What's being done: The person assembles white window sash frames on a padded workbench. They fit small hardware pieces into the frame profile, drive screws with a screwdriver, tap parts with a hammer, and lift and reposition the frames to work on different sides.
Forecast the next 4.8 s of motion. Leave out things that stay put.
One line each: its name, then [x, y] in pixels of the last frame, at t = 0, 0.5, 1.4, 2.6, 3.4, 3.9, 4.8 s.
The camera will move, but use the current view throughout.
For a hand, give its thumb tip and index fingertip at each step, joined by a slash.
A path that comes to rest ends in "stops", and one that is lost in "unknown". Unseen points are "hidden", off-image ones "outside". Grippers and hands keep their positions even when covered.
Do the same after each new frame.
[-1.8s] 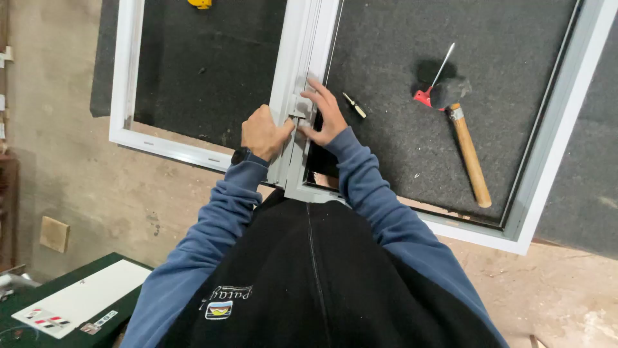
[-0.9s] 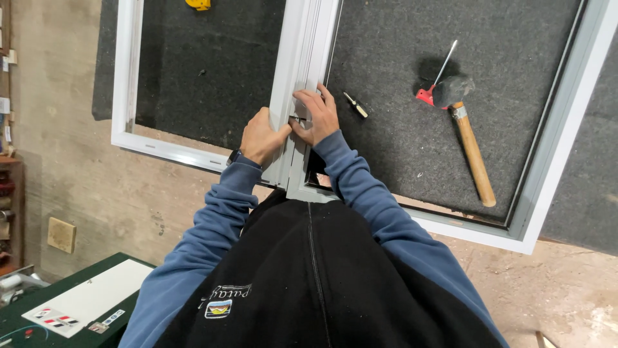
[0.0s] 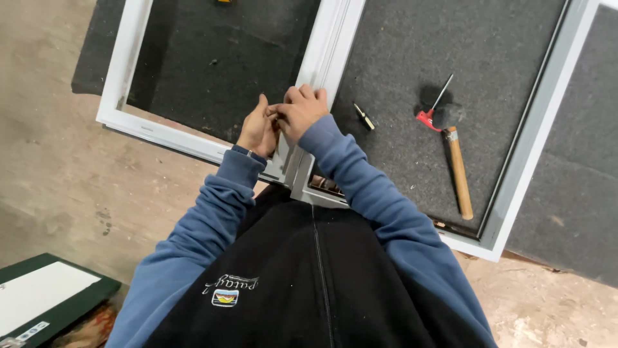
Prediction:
stubby black and cream screwdriver: [364, 117] [364, 117] [364, 117] [361, 113] [324, 123] [323, 121] [328, 119]
left hand: [260, 96]/[285, 106] [262, 102]/[278, 108] [285, 104]/[289, 101] stops
right hand: [279, 121]/[276, 111] [282, 118]/[280, 116] [312, 119]/[313, 112] [359, 120]/[363, 111] [319, 126]/[322, 116] [322, 123]/[323, 115] [325, 123]/[334, 112]

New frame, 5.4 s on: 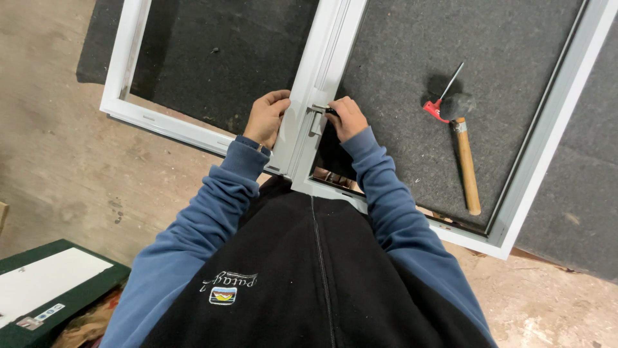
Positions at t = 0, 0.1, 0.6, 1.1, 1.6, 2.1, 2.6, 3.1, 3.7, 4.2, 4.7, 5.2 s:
stubby black and cream screwdriver: [327, 110] [326, 110] [314, 99] [321, 87] [321, 87] [324, 90] [326, 95] [327, 98] [324, 93] [320, 94] [324, 93] [324, 96]
left hand: [288, 98]/[291, 94] [287, 98]/[290, 93] [275, 88]/[276, 81] [281, 77]/[280, 70] [285, 78]/[284, 71] [286, 81]/[286, 75] stops
right hand: [328, 115]/[332, 104] [329, 116]/[330, 105] [316, 96]/[319, 98] [317, 91]/[322, 86] [321, 88]/[324, 87] [325, 84]/[329, 86] [323, 94]/[328, 85] [321, 102]/[330, 89] [320, 97]/[325, 89] [322, 93]/[326, 91] [323, 94]/[330, 84] [321, 103]/[328, 92]

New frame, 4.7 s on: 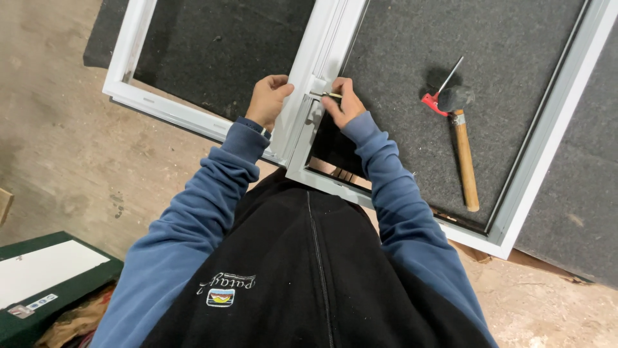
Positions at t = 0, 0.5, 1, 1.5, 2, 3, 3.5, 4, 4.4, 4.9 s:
stubby black and cream screwdriver: [329, 95] [329, 98] [328, 97] [325, 96] [327, 99] [323, 110] [323, 109] [322, 114] [352, 134] [358, 140]
left hand: [291, 85]/[290, 79] [292, 84]/[290, 79] [293, 86]/[291, 80] [294, 86]/[290, 80] [297, 89]/[293, 82] [296, 102]/[292, 93] [295, 102]/[292, 93] [285, 103]/[291, 99] [293, 108]/[302, 102] [333, 118]/[342, 111]
right hand: [328, 96]/[335, 86] [325, 105]/[333, 94] [325, 98]/[332, 92] [327, 101]/[333, 94] [328, 102]/[333, 98] [322, 114]/[327, 106] [323, 113]/[331, 106] [324, 109]/[329, 114] [349, 138]/[353, 133] [345, 139]/[359, 131]

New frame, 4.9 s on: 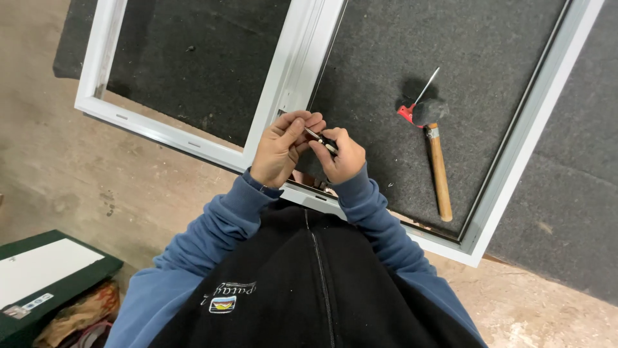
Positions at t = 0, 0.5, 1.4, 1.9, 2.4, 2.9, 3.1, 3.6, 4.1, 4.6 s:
stubby black and cream screwdriver: [324, 143] [326, 116] [315, 97] [312, 98] [317, 106] [320, 104] [314, 102] [320, 105] [313, 99] [313, 103]
left hand: [298, 121]/[308, 114] [310, 114]/[305, 106] [299, 100]/[299, 82] [298, 94]/[295, 89] [300, 94]/[296, 91] [298, 97]/[294, 94] [300, 96]/[296, 95] [294, 92]/[294, 94] [292, 93]/[294, 93] [297, 96]/[301, 72]
right hand: [312, 142]/[325, 134] [320, 121]/[329, 112] [307, 100]/[317, 92] [309, 93]/[315, 97] [319, 106]/[316, 104] [315, 101]/[316, 102] [311, 102]/[315, 99] [323, 101]/[318, 105] [314, 107]/[314, 94] [314, 104]/[319, 96]

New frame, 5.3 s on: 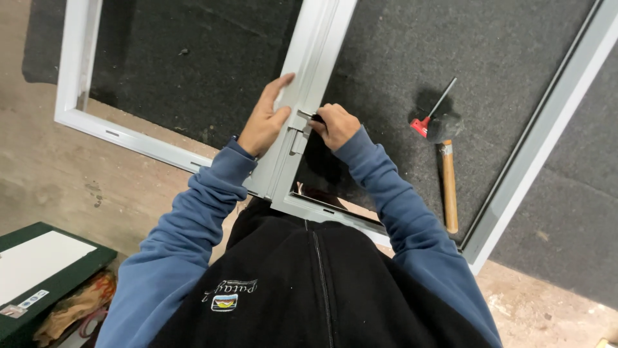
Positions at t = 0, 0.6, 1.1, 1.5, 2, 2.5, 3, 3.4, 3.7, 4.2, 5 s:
stubby black and cream screwdriver: [314, 117] [320, 119] [317, 119] [314, 119] [318, 116] [311, 116] [309, 114] [337, 121] [169, 152] [30, 65] outside
left hand: [285, 110]/[290, 75] [293, 154]/[318, 105] [300, 139]/[305, 81] [303, 117]/[300, 111] [299, 116]/[298, 112] [298, 115]/[295, 111] [296, 115]/[293, 112] [292, 133]/[296, 106] [120, 166]/[120, 155] outside outside
right hand: [308, 122]/[316, 112] [315, 124]/[319, 114] [317, 126]/[321, 111] [327, 107]/[318, 116] [319, 120]/[313, 118] [312, 118]/[312, 117] [306, 121]/[313, 112] [330, 124]/[338, 116] [160, 159]/[151, 143] [9, 65]/[9, 50] outside

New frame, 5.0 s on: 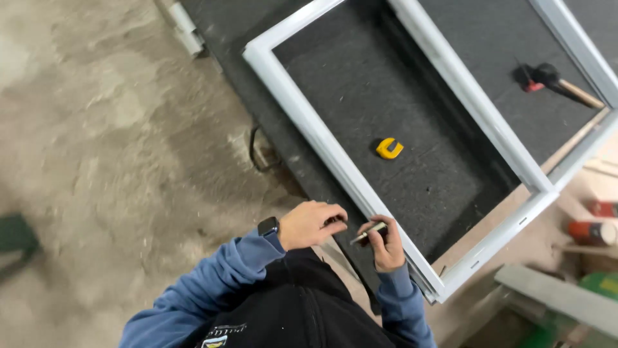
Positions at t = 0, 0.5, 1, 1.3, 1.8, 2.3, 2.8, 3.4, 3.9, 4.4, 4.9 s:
stubby black and cream screwdriver: [372, 230] [392, 135] [435, 30] [420, 37] [419, 35] [462, 32] [376, 187] [400, 148] [369, 110] stops
red T-handle hex key: [532, 84] [532, 84] [532, 84] [532, 84] [532, 84] [532, 84] [532, 84] [532, 84] [532, 84] [518, 95] outside
left hand: [344, 228]/[345, 220] [350, 23]/[348, 16] outside outside outside outside [407, 22]/[422, 14] [418, 46]/[437, 30] [379, 68]/[383, 61] [374, 69]/[376, 64] outside
right hand: [372, 233]/[373, 220] [397, 120]/[400, 113] [443, 5]/[441, 11] [435, 7]/[427, 15] [434, 5]/[426, 13] [462, 11]/[464, 9] [373, 164]/[380, 172] [399, 136]/[407, 126] [535, 75]/[552, 72] [516, 99]/[518, 101] [400, 1]/outside

